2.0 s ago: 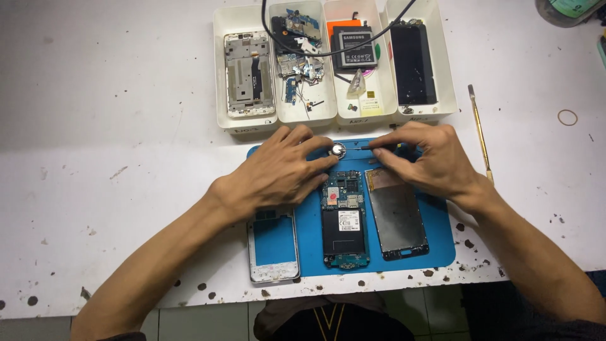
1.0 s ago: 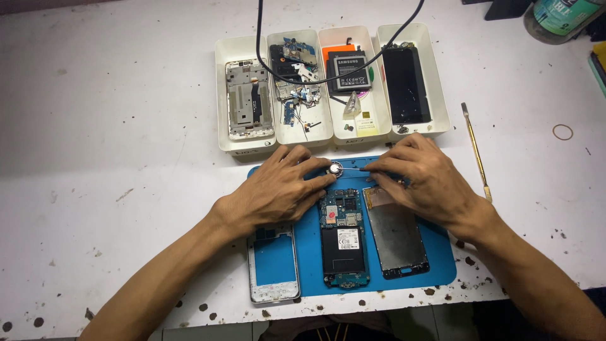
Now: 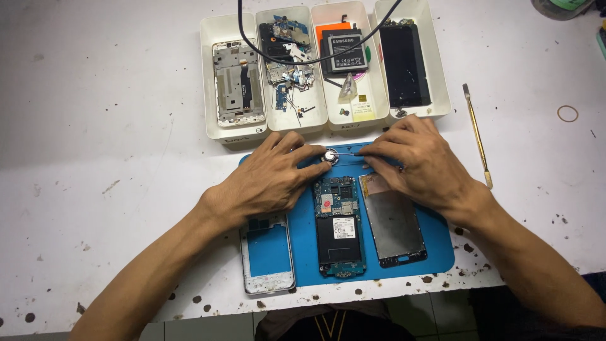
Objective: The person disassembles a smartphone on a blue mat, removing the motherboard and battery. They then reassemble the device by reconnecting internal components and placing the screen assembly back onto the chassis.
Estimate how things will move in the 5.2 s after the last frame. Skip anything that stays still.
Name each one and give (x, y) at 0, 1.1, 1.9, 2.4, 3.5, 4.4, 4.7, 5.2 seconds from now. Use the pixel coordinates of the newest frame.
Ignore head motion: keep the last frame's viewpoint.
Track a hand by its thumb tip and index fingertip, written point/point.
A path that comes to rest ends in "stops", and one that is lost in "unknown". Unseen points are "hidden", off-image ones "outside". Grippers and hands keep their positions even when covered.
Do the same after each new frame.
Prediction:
small precision screwdriver: (365, 155) (311, 186) (306, 189) (308, 189) (363, 161) (343, 166) stops
left hand: (309, 177)/(331, 166) (212, 154)/(220, 141) (211, 148)/(220, 143) (211, 148)/(221, 144) (316, 238)/(323, 202) stops
right hand: (369, 158)/(366, 152) (318, 184)/(318, 177) (310, 191)/(309, 182) (310, 191)/(311, 182) (364, 159)/(359, 156) (345, 165)/(341, 161) stops

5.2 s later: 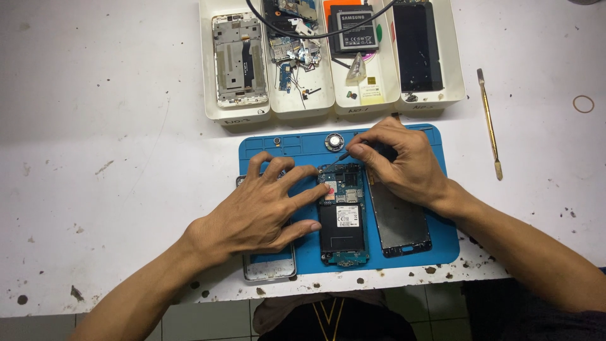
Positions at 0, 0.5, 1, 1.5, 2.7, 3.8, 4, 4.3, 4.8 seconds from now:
left hand: (318, 227)/(329, 189) (319, 227)/(328, 188) (319, 227)/(328, 189) (318, 228)/(329, 188) (324, 233)/(323, 180) (314, 239)/(321, 190) (314, 240)/(321, 190) (315, 245)/(330, 198) (315, 246)/(329, 198)
right hand: (353, 149)/(349, 146) (353, 149)/(349, 145) (353, 150)/(348, 146) (353, 149)/(350, 147) (329, 167)/(304, 141) (333, 168)/(311, 160) (334, 166)/(312, 159) (329, 170)/(316, 158) (323, 174)/(312, 161)

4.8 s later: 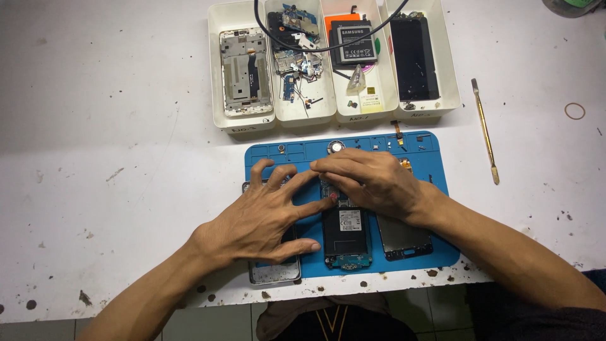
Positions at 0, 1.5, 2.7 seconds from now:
left hand: (319, 249)/(332, 202) (321, 247)/(335, 201) (329, 210)/(336, 191)

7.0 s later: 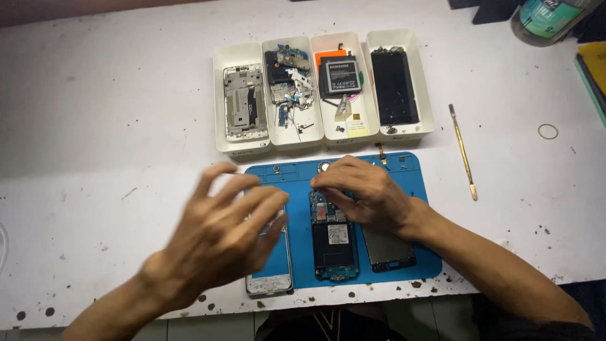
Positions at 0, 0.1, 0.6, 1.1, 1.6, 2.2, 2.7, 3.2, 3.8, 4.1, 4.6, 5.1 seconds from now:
white phone midframe with silver rim: (268, 246) (268, 246) (268, 246) (268, 246) (268, 246) (268, 246) (263, 242) (274, 239) (279, 240) stops
left hand: (278, 204)/(277, 192) (296, 220)/(293, 189) (311, 225)/(309, 164) (310, 222)/(307, 173) (316, 221)/(311, 174) (302, 216)/(301, 173) (260, 243)/(267, 204) (276, 230)/(275, 199) (299, 240)/(301, 211) (307, 245)/(308, 214) (306, 243)/(309, 213) (307, 239)/(311, 211)
right hand: (320, 192)/(312, 186) (318, 191)/(310, 184) (323, 189)/(309, 184) (319, 189)/(304, 186) (316, 190)/(303, 188) (311, 189)/(297, 186) (314, 186)/(301, 183) (314, 185)/(301, 184) (312, 187)/(299, 183) stops

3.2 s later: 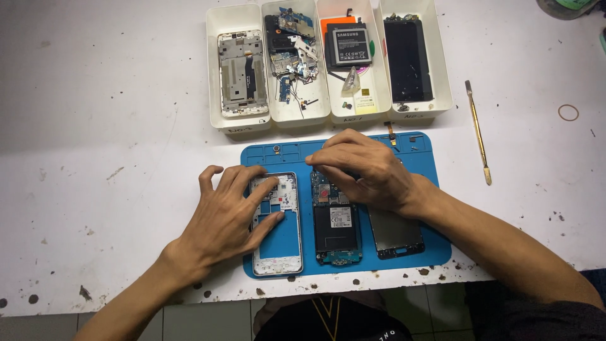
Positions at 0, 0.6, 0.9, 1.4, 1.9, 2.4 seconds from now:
left hand: (278, 214)/(277, 181) (304, 226)/(305, 194) (311, 231)/(313, 198) (311, 228)/(313, 196) stops

